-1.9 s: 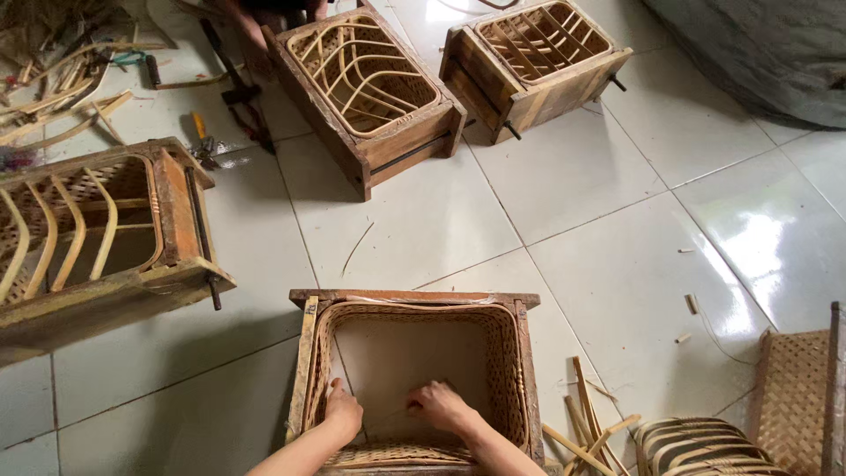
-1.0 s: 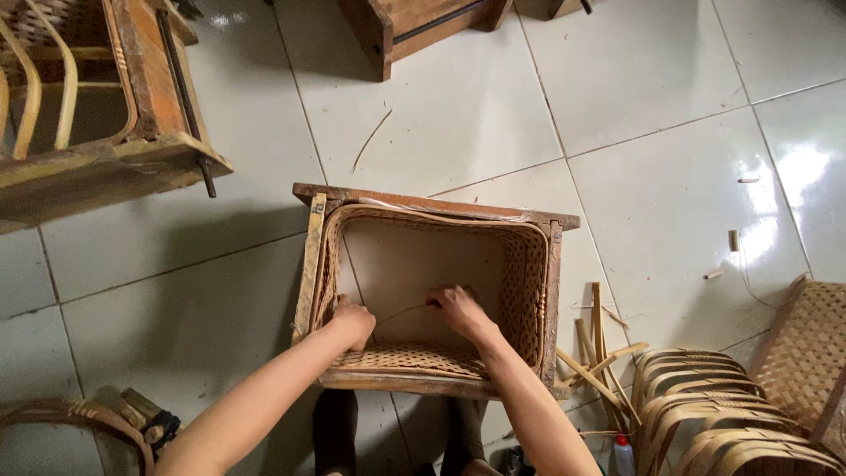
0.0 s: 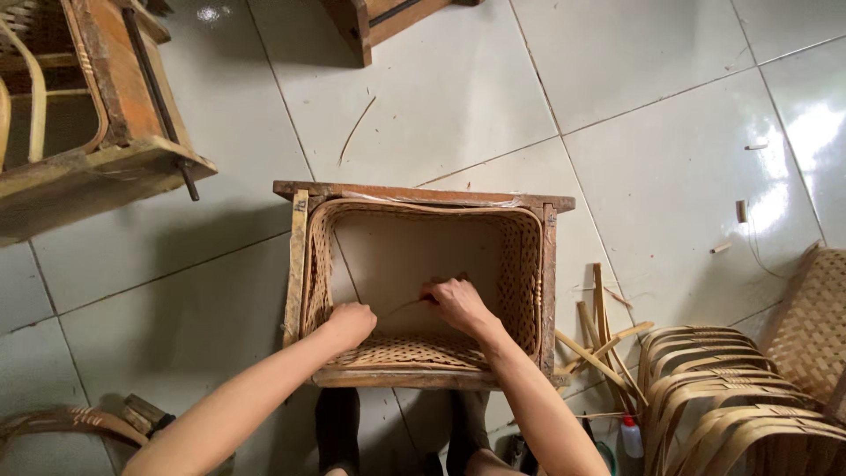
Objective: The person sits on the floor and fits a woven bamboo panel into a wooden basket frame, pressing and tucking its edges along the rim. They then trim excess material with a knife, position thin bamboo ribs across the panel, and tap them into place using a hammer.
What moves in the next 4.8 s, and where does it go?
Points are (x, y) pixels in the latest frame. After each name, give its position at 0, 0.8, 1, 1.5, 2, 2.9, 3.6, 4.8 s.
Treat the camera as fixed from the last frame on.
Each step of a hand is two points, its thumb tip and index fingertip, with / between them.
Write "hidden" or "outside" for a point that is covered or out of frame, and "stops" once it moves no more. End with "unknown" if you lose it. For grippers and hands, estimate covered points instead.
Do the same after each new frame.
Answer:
wooden frame with woven bamboo lining: (423, 288) (423, 288) (423, 288) (420, 292) (421, 291) (426, 290) (425, 288) (399, 292)
thin bamboo strip: (400, 307) (405, 304) (400, 332) hidden hidden hidden hidden hidden
left hand: (356, 329)/(360, 327) (366, 326)/(367, 327) (367, 337)/(367, 339) (345, 280)/(340, 280) (340, 284)/(333, 280) (366, 263)/(372, 256) (423, 212)/(427, 212) (387, 374)/(391, 362)
right hand: (409, 298)/(410, 290) (413, 297)/(411, 289) (403, 327)/(402, 321) (402, 236)/(399, 244) (422, 188)/(403, 195) (431, 195)/(422, 205) (452, 210)/(446, 197) (420, 387)/(409, 362)

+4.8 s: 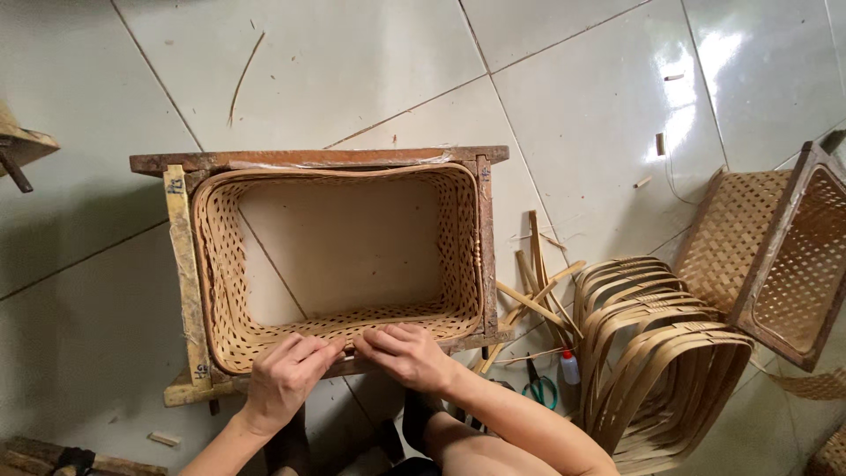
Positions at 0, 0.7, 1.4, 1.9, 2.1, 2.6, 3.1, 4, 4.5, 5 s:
wooden frame with woven bamboo lining: (337, 264) (372, 250) (360, 252) (340, 261) (337, 262) (302, 246) (289, 212) (363, 230) (377, 227) (381, 228)
bamboo rim hoop: hidden hidden hidden hidden hidden hidden (654, 392) (431, 228) (392, 219) (381, 223)
left hand: (334, 355)/(336, 343) (353, 345)/(351, 335) (349, 354)/(350, 342) (337, 361)/(344, 341) (332, 361)/(342, 341) (320, 360)/(321, 329) (287, 326)/(303, 291) (287, 325)/(287, 306) (283, 326)/(280, 316) (304, 353)/(281, 324)
right hand: (371, 362)/(355, 340) (390, 351)/(371, 331) (475, 303)/(490, 263) (477, 325)/(482, 293) (474, 324)/(481, 289) (447, 307)/(460, 280) (605, 376)/(631, 374) (420, 330)/(387, 315) (385, 326)/(356, 314) (372, 322)/(351, 311)

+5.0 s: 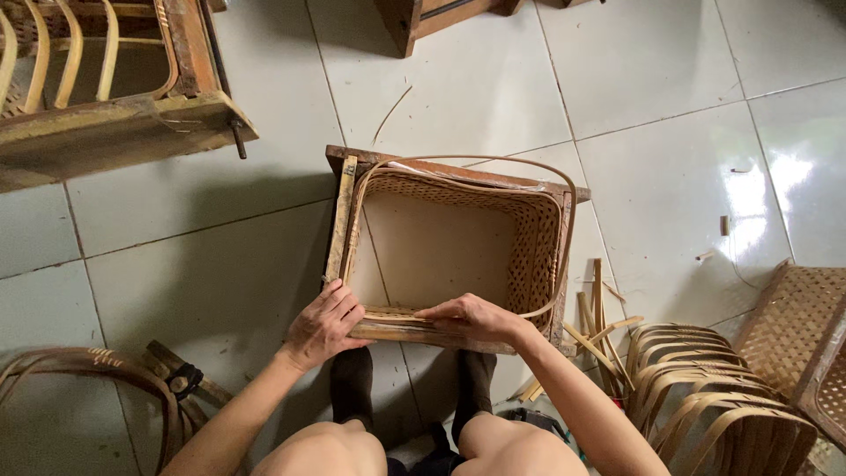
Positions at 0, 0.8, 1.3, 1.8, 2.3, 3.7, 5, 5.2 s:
bamboo rim hoop: (460, 241) (444, 235) (437, 245) (438, 243) (440, 239) (448, 237) (451, 245) (452, 246)
left hand: (370, 341)/(359, 308) (358, 345)/(347, 317) (355, 352)/(343, 320) (356, 345)/(343, 316) (363, 337)/(346, 308) (377, 327)/(361, 300) (376, 336)/(366, 306) (376, 339)/(364, 310)
right hand: (436, 324)/(418, 312) (552, 206)/(560, 207) (548, 226)/(558, 218) (524, 358)/(517, 306) (518, 349)/(515, 324) (522, 348)/(520, 317) (361, 222)/(376, 213) (341, 222)/(359, 221)

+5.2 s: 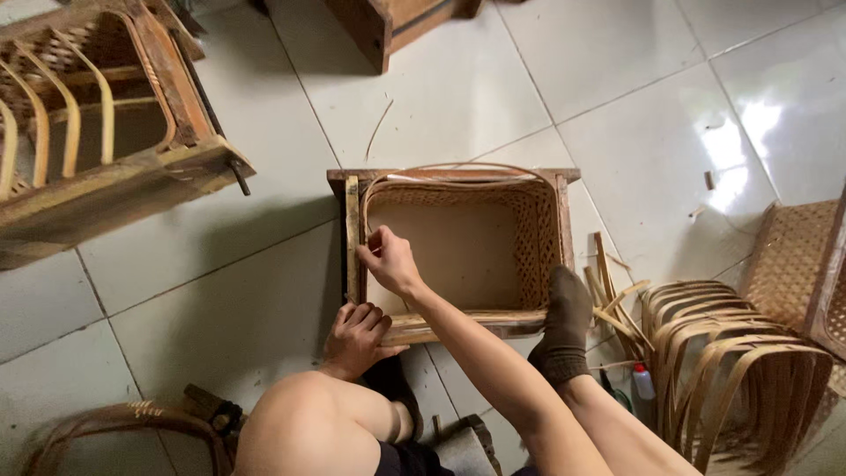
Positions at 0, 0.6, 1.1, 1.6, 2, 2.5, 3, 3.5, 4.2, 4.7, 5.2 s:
bamboo rim hoop: (459, 245) (456, 248) (447, 253) (451, 262) (456, 267) (459, 264) (455, 264) (444, 259) (430, 257) (432, 254) (446, 253)
left hand: (402, 346)/(385, 321) (397, 352)/(381, 324) (387, 358)/(375, 329) (359, 239)/(339, 235) (364, 243)/(334, 239) (370, 244)/(336, 240) (425, 231)/(438, 209) (465, 222)/(474, 210) (462, 232)/(464, 227) (472, 218)/(470, 213) (479, 217)/(473, 211)
right hand: (350, 240)/(366, 236) (351, 250)/(366, 230) (458, 179)/(456, 174) (468, 219)/(470, 215) (469, 227)/(471, 224) (476, 235)/(479, 233) (471, 221)/(467, 212) (546, 260)/(568, 244) (551, 238)/(550, 240) (550, 252)/(559, 251) (563, 336)/(549, 309)

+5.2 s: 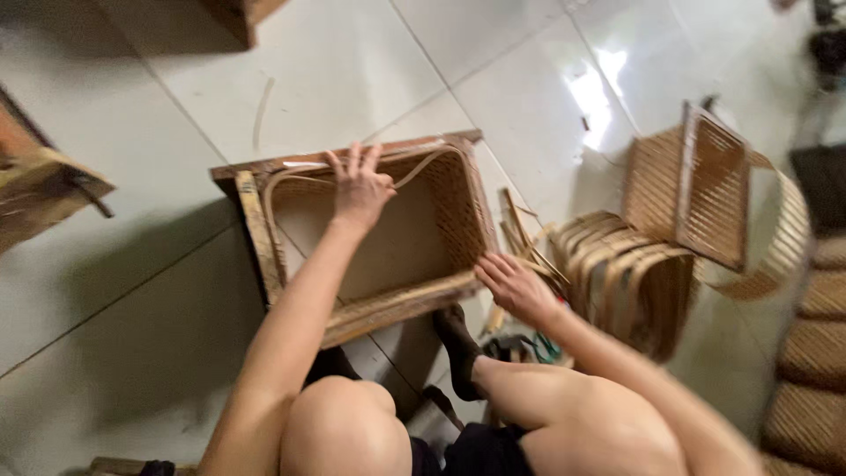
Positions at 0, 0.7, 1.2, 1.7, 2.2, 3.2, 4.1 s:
wooden frame with woven bamboo lining: (366, 238) (391, 216) (392, 213) (393, 212) (393, 212) (395, 208) (377, 232)
bamboo rim hoop: (370, 235) (374, 252) (375, 254) (376, 255) (371, 254) (367, 254) (352, 260)
left hand: (396, 193)/(388, 188) (403, 200)/(368, 154) (401, 199)/(365, 164) (399, 198)/(369, 168) (397, 193)/(364, 166) (396, 194)/(380, 154) (398, 308)/(389, 307)
right hand: (496, 289)/(479, 268) (360, 337)/(371, 320) (357, 330)/(364, 318) (355, 325)/(365, 313) (349, 332)/(353, 320) (378, 325)/(370, 303) (465, 301)/(471, 284)

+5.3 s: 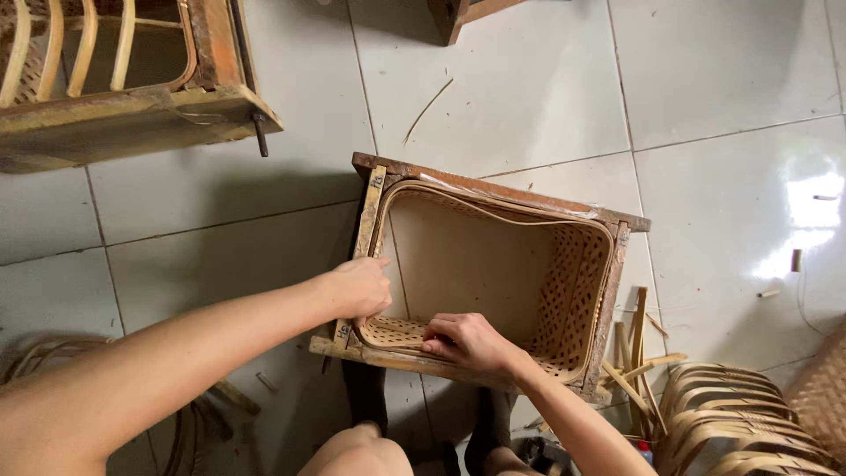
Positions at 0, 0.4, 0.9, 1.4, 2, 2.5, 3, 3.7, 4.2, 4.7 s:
wooden frame with woven bamboo lining: (486, 278) (485, 279) (490, 280) (474, 282) (462, 284) (446, 279) (423, 263) (398, 226) (414, 210) (429, 212)
bamboo rim hoop: (486, 280) (486, 282) (490, 284) (476, 283) (463, 284) (444, 279) (413, 260) (398, 226) (413, 210) (426, 207)
flat bamboo stick: hidden hidden hidden hidden hidden hidden hidden (602, 351) (625, 342) (600, 369)
left hand: (362, 317)/(357, 312) (360, 323)/(353, 313) (364, 316)/(364, 310) (464, 388)/(479, 357) (468, 381)/(464, 344) (523, 231)/(505, 186) (494, 212)/(476, 180) (371, 334)/(430, 308) (374, 316)/(416, 296) (461, 325)/(466, 320)
right hand: (419, 345)/(426, 338) (421, 345)/(429, 341) (424, 346)/(431, 341) (338, 247)/(351, 251) (366, 255)/(372, 249) (478, 333)/(479, 327) (455, 331)/(459, 322) (593, 418)/(607, 410) (602, 369)/(612, 364) (593, 403)/(603, 385)

